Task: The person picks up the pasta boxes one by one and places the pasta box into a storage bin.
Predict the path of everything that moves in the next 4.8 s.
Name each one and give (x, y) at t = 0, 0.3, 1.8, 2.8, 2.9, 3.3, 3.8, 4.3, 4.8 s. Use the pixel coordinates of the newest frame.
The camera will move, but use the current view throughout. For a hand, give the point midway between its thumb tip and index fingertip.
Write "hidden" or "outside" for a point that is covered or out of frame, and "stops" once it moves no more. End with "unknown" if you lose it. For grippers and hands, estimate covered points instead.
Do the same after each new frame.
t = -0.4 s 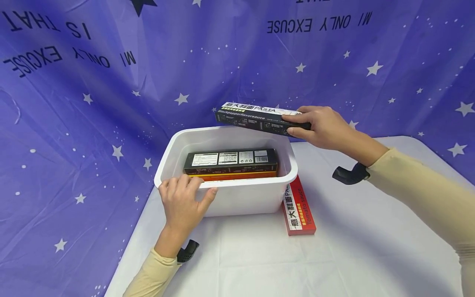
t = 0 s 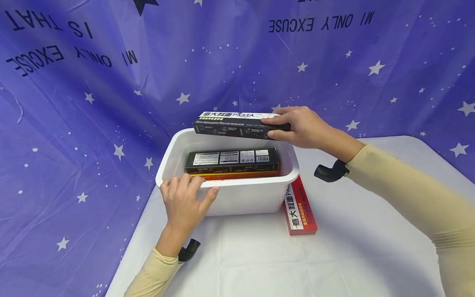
black pasta box with white stripe: (242, 125) (229, 133) (222, 148) (233, 150) stops
right hand: (266, 128) (251, 134) (239, 145) (249, 138) (250, 138) (268, 137) (299, 150) (298, 183) (292, 192)

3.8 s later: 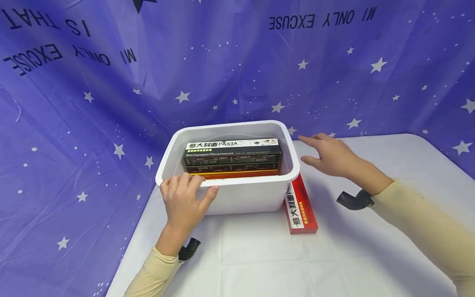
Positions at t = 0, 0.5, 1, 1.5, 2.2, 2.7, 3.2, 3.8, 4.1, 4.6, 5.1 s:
red pasta box with white stripe: (298, 197) (298, 197) (298, 197) (298, 197) (306, 181) (307, 170) (307, 170) (312, 161) (317, 151) (315, 124) (292, 117)
right hand: (300, 149) (298, 182) (293, 191) (288, 202) (306, 193) (315, 184) (313, 185) (322, 176) (329, 162) (337, 131) (315, 124)

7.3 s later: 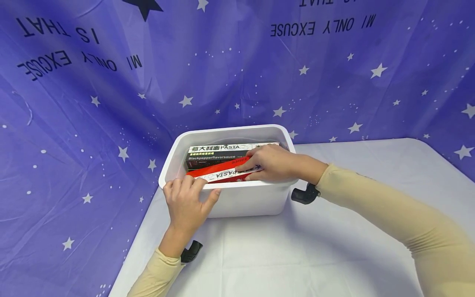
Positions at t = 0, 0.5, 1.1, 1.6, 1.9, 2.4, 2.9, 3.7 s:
right hand: (240, 176) (241, 176) (244, 178) (247, 179) (248, 179) (246, 181) (247, 179) (248, 165)

